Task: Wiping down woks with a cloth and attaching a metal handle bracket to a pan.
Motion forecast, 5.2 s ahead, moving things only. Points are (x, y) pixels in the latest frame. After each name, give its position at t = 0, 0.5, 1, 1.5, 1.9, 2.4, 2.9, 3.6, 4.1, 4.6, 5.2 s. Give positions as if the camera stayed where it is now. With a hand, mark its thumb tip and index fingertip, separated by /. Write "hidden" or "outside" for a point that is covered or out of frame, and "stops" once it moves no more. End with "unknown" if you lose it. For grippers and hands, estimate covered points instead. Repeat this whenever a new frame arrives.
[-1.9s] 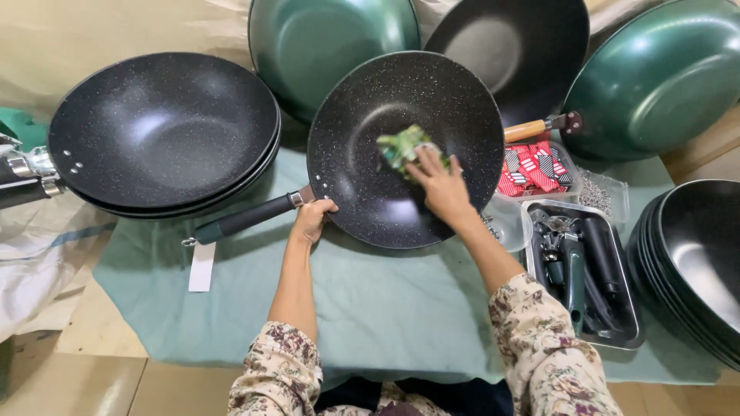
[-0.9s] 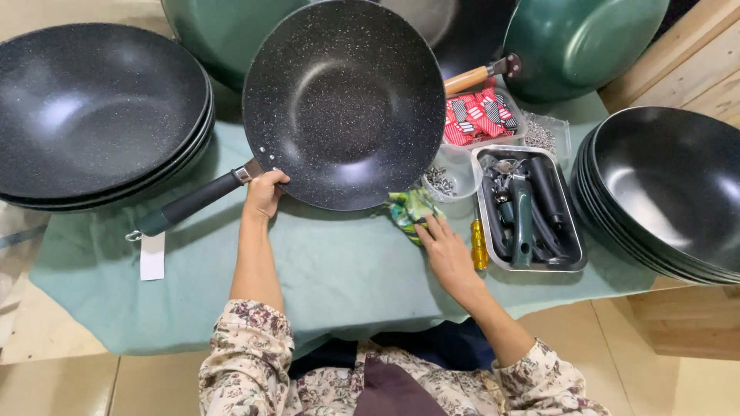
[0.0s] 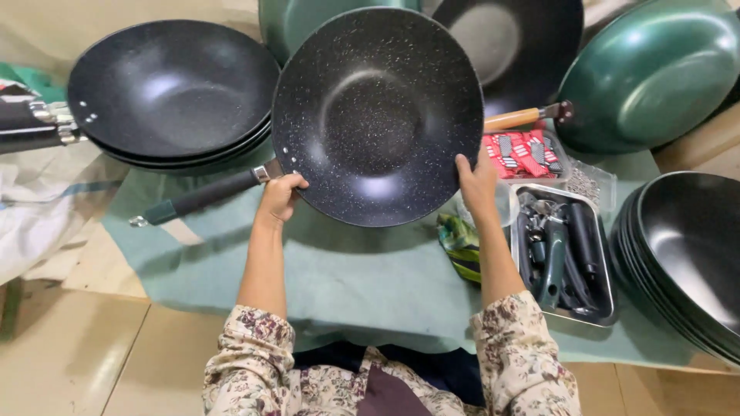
black speckled wok with handle: (377, 118) (288, 80) (219, 67) (206, 75) (200, 75) (203, 78) (196, 81) (190, 85) stops
green wok with black interior, no handle: (701, 252) (701, 252) (701, 252) (701, 252) (701, 252) (701, 252) (701, 252) (701, 252) (701, 252) outside outside
left hand: (306, 183)/(303, 176) (189, 136)/(174, 118) (124, 118)/(110, 103) (112, 122)/(110, 117) (106, 110)/(99, 103) (99, 121)/(118, 131) (97, 110)/(98, 140) (330, 171)/(333, 195) (600, 219)/(590, 237) (665, 233)/(660, 228) (663, 228)/(651, 211)
right hand: (458, 159)/(470, 139) (386, 115)/(384, 103) (306, 105)/(326, 79) (272, 117)/(266, 101) (281, 132)/(267, 98) (291, 148)/(272, 113) (292, 157)/(268, 122) (423, 220)/(413, 197) outside outside outside

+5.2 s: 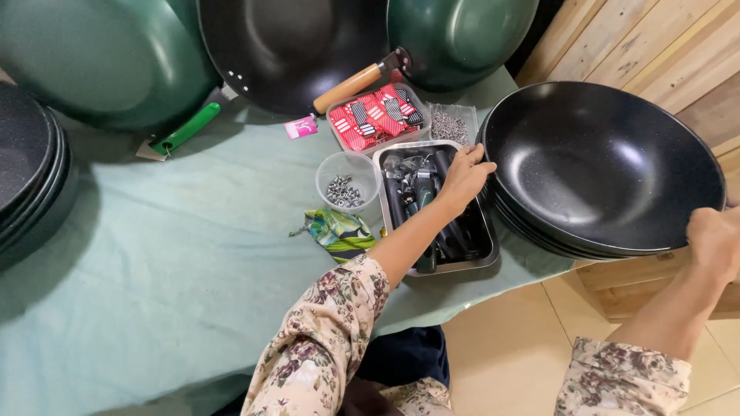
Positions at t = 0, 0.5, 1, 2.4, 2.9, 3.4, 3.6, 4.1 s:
green wok with black interior, no handle: (604, 166) (599, 160) (534, 131) (87, 194) (50, 231) (152, 241) (177, 238) (203, 231)
left hand: (490, 165)/(483, 148) (487, 161)/(476, 135) (397, 183)/(395, 150) (300, 259)/(292, 234) (190, 294)/(188, 273) (130, 301)/(137, 290) (128, 300)/(135, 292) (129, 279)/(141, 270)

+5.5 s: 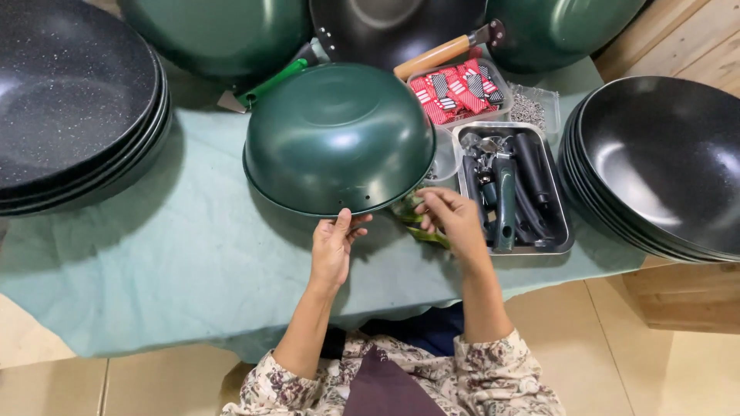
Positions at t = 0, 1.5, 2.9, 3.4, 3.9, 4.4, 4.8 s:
green wok with black interior, no handle: (340, 139) (331, 148) (314, 153) (324, 150) (330, 147) (341, 143) (344, 139)
metal handle bracket: hidden (354, 143) (299, 176) (312, 160) (329, 172) (351, 204) (360, 209)
left hand: (345, 209)/(355, 206) (336, 218)/(329, 212) (302, 239)/(296, 230) (307, 231)/(299, 221) (310, 226)/(306, 217) (345, 203)/(330, 192) (351, 194)/(347, 190)
right hand: (429, 192)/(422, 192) (370, 171)/(364, 163) (299, 209)/(305, 197) (314, 194)/(321, 184) (325, 203)/(332, 193) (347, 235)/(350, 226) (362, 236)/(366, 225)

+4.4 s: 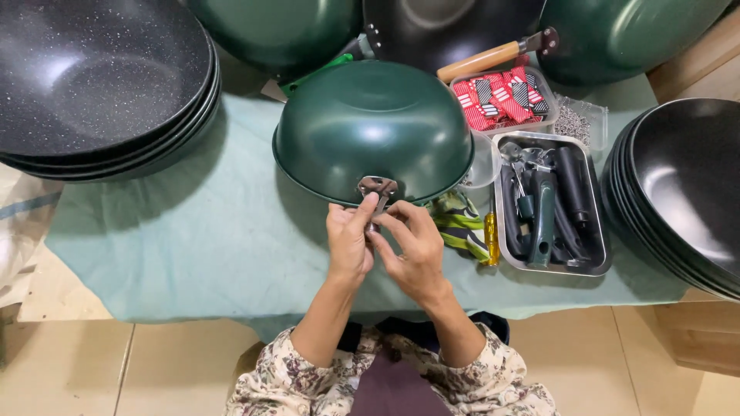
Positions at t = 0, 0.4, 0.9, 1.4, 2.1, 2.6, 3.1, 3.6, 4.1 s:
metal handle bracket: (377, 196) (385, 202) (395, 194) (404, 193) (401, 202) (396, 200) stops
left hand: (371, 194)/(358, 183) (378, 187)/(374, 183) (392, 182)/(387, 172) (402, 185)/(398, 173) (398, 196)/(397, 176) (390, 189)/(392, 188) (391, 186)/(392, 175) (390, 187)/(392, 174) (388, 191)/(386, 172)
right hand: (371, 225)/(374, 217) (386, 228)/(390, 217) (395, 217)/(399, 210) (403, 220)/(407, 212) (396, 237)/(399, 222) (391, 239)/(394, 225) stops

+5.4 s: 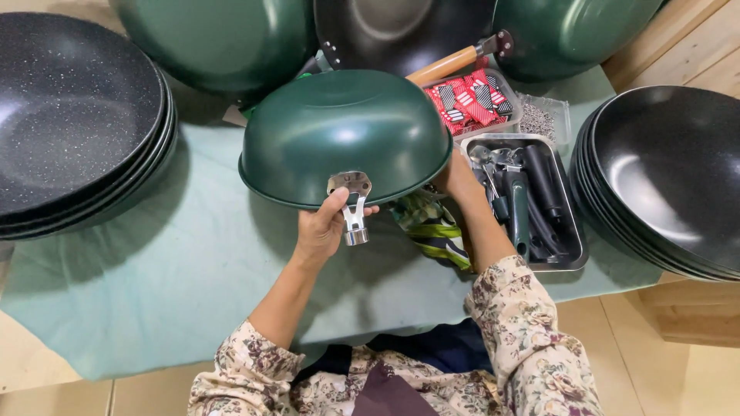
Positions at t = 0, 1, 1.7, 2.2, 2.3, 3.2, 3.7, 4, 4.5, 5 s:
metal handle bracket: (351, 205) (352, 209) (364, 195) (357, 184) (358, 185) (377, 191) stops
left hand: (343, 191)/(346, 171) (344, 191)/(346, 173) (355, 181)/(358, 162) (347, 173)/(350, 155) (347, 176)/(349, 154) (366, 185)/(369, 159) (369, 179)/(366, 157) stops
right hand: (419, 166)/(434, 157) (418, 176)/(420, 165) (412, 213)/(415, 203) (425, 174)/(429, 165) (426, 168)/(430, 158) (435, 252)/(427, 233) (423, 222)/(426, 220) (396, 172)/(397, 171) (396, 169)/(392, 175) (416, 163)/(401, 180)

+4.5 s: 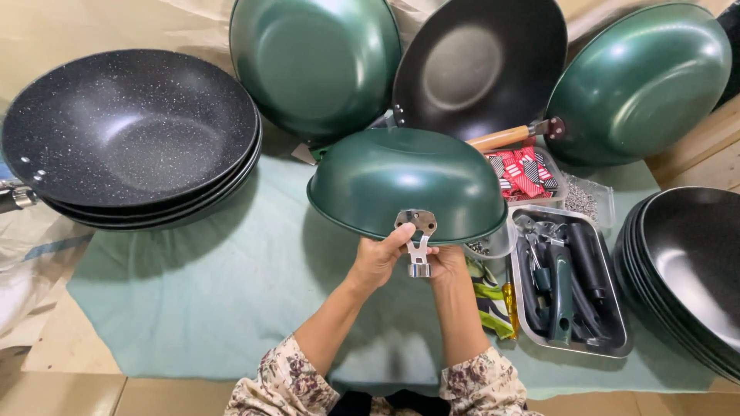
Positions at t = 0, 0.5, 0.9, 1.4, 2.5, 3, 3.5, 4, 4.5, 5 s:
small metal screw: hidden hidden hidden hidden hidden hidden hidden (499, 217) (457, 223) (410, 231)
left hand: (414, 227)/(412, 204) (415, 226)/(413, 206) (418, 223)/(414, 206) (408, 231)/(413, 208) (418, 231)/(417, 226) (419, 230)/(419, 228) (417, 232)/(415, 229) (421, 230)/(417, 228) (407, 228)/(404, 224) (415, 231)/(411, 227)
right hand: (432, 220)/(427, 226) (454, 218)/(438, 231) (443, 246)/(435, 241) (448, 319)/(440, 298) (480, 228)/(483, 227) (475, 222)/(478, 221) (479, 224)/(482, 223) (502, 226)/(503, 216) (414, 221)/(397, 221) (419, 224)/(412, 220)

